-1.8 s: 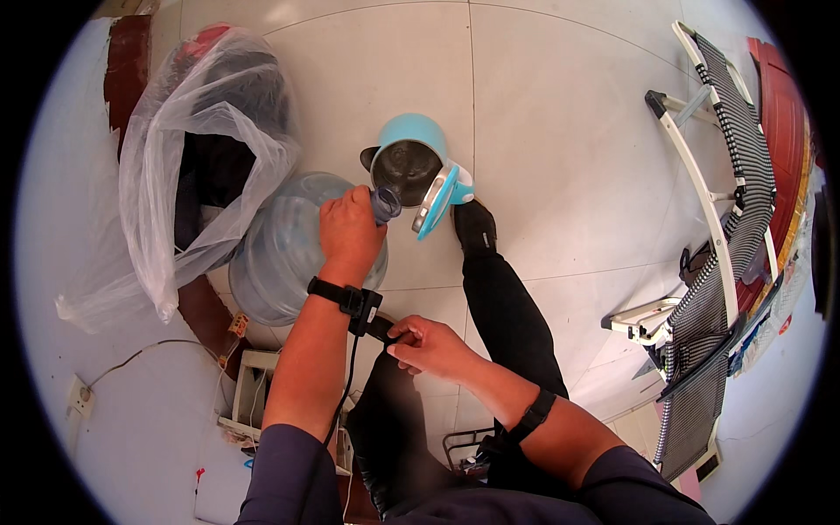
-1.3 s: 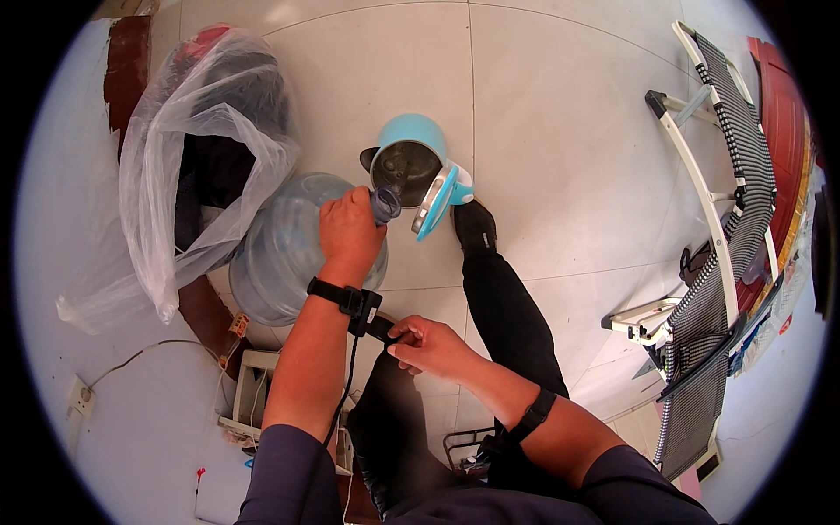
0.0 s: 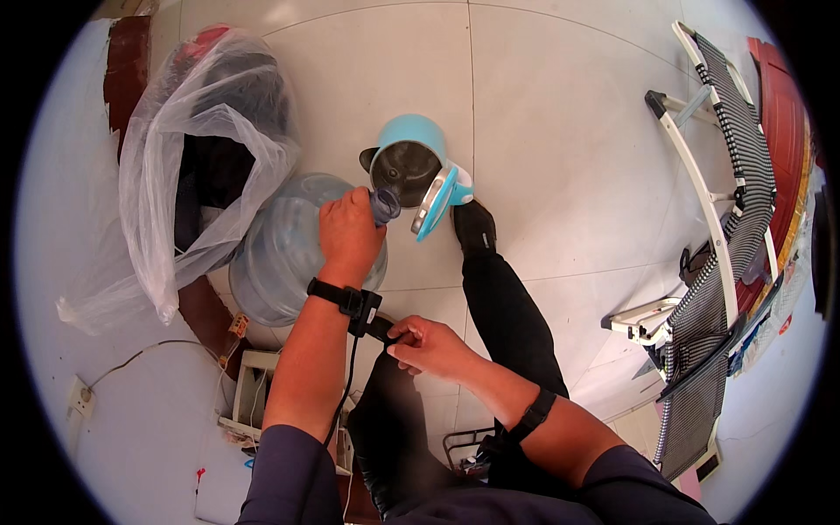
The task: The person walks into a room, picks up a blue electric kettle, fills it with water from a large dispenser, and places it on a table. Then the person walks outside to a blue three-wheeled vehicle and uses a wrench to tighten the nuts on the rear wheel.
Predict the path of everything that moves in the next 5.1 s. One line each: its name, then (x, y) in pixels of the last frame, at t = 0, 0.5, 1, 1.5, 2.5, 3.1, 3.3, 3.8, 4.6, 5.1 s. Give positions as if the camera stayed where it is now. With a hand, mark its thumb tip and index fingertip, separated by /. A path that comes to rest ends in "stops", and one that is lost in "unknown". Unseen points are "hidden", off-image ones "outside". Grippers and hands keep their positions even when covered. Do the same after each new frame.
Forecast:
right hand: (390, 348)/(392, 338) (390, 349)/(392, 338) (402, 328)/(404, 314) (471, 217)/(478, 183) (459, 204)/(456, 185) stops

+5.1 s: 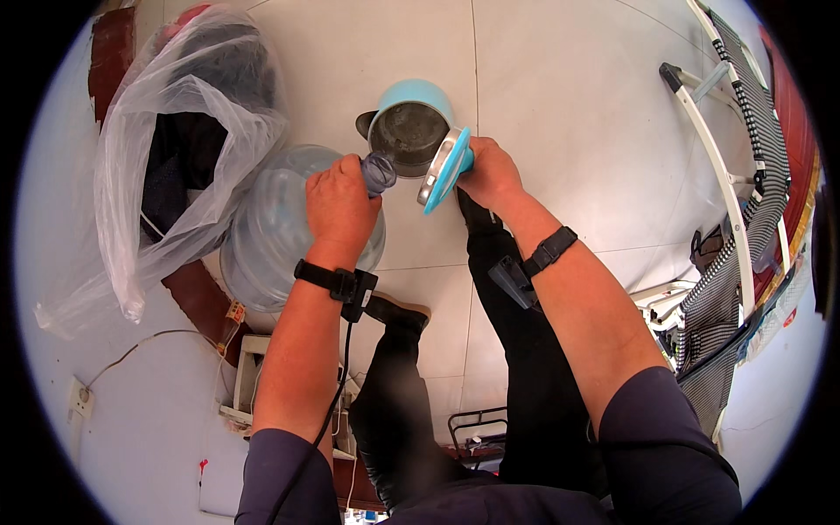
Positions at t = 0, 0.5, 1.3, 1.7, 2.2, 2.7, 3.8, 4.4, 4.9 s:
blue electric kettle: (412, 129) (410, 129) (410, 129) (410, 129) (410, 129) (411, 130) (401, 152) (385, 169) (401, 155)
large clear water jug: (301, 227) (301, 228) (301, 227) (301, 227) (301, 228) (300, 228) (290, 248) (268, 308) (260, 329)
right hand: (462, 175)/(457, 157) (461, 175)/(457, 159) (462, 176)/(456, 158) (462, 175)/(456, 158) (460, 181)/(465, 150) (458, 185)/(481, 121) (460, 203)/(453, 177) (424, 211)/(442, 172) (456, 202)/(453, 177)

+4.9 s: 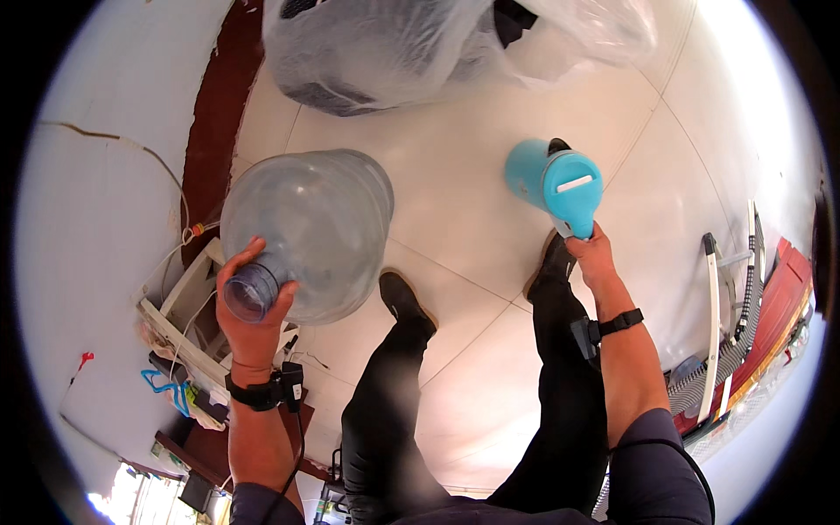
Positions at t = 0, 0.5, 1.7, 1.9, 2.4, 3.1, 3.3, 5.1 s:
blue electric kettle: (553, 179) (533, 206) (436, 354) (472, 352) (522, 332) (532, 319) (542, 334) hidden
large clear water jug: (304, 236) (292, 245) (289, 242) (289, 242) (289, 242) (289, 242) (289, 242) hidden
white jug cap: hidden hidden (248, 357) (237, 318) (236, 302) hidden hidden hidden
left hand: (292, 286)/(255, 250) (272, 304)/(235, 276) (243, 364)/(238, 346) (233, 321)/(224, 301) (221, 295)/(228, 279) (227, 252)/(240, 262) (223, 253)/(234, 258) unknown
right hand: (568, 241)/(571, 221) (588, 283)/(586, 253) (509, 434)/(513, 412) (536, 432)/(540, 410) (575, 418)/(578, 393) (578, 413)/(583, 388) (578, 427)/(585, 403) unknown

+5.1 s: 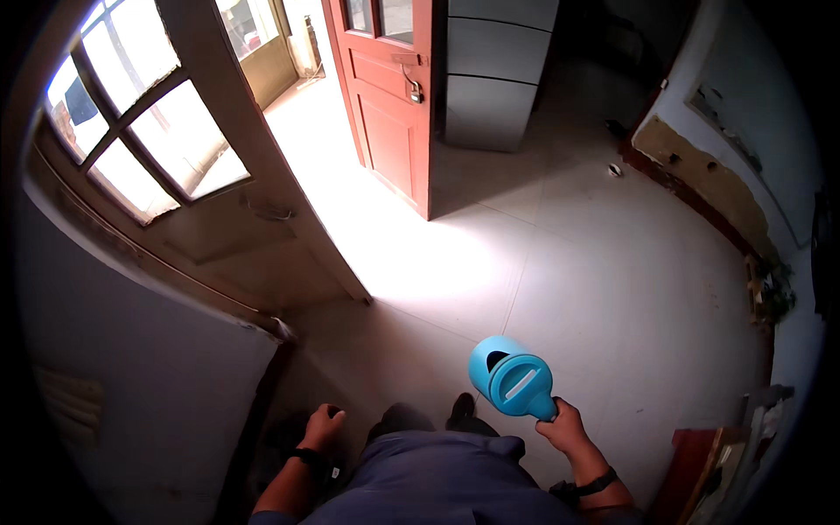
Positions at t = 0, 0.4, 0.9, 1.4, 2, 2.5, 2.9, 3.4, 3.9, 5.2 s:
blue electric kettle: (509, 375) (448, 213) (346, 123) (290, 112) (275, 76) (304, 51) (343, 37) (383, 21) (416, 9) outside
left hand: (342, 411)/(336, 409) (369, 282)/(364, 285) (344, 169)/(339, 178) (274, 197)/(272, 206) (234, 149)/(234, 155) (245, 101)/(244, 105) (291, 63)/(289, 68) (340, 34)/(338, 38) (375, 18)/(373, 21) outside
right hand: (538, 423)/(545, 410) (488, 240)/(489, 234) (375, 127)/(375, 126) (308, 112)/(311, 112) (284, 76)/(287, 78) (305, 53)/(309, 55) (341, 38)/(346, 40) (378, 21)/(382, 23) (415, 8)/(418, 10) outside

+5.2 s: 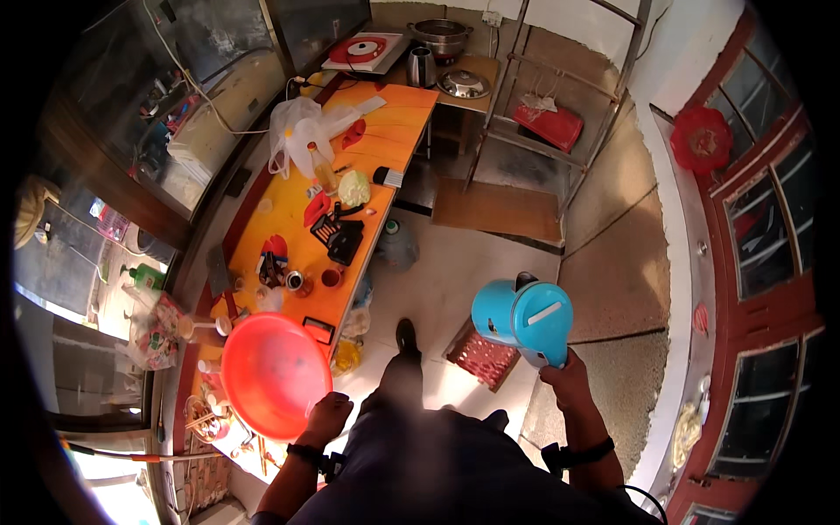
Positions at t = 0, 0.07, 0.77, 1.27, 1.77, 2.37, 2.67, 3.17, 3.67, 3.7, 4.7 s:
blue electric kettle: (521, 315) (518, 290) (478, 111) (423, 36) (374, 19) (359, 33) stops
left hand: (350, 405)/(345, 402) (348, 382)/(343, 381) (372, 295)/(373, 304) (414, 261)/(416, 267) (444, 236)/(448, 242) (469, 237)/(472, 244) (478, 244)/(480, 250) (461, 218)/(465, 224) (453, 202)/(459, 208) (453, 201)/(459, 207) (461, 191)/(468, 195)
right hand: (543, 372)/(546, 353) (542, 346)/(544, 328) (510, 126)/(507, 124) (453, 37)/(449, 37) (390, 14)/(390, 17) (371, 27)/(371, 28) (372, 29)/(372, 31) (372, 28)/(372, 30) (374, 27)/(373, 29) (374, 27)/(374, 29) (378, 18)/(382, 30)

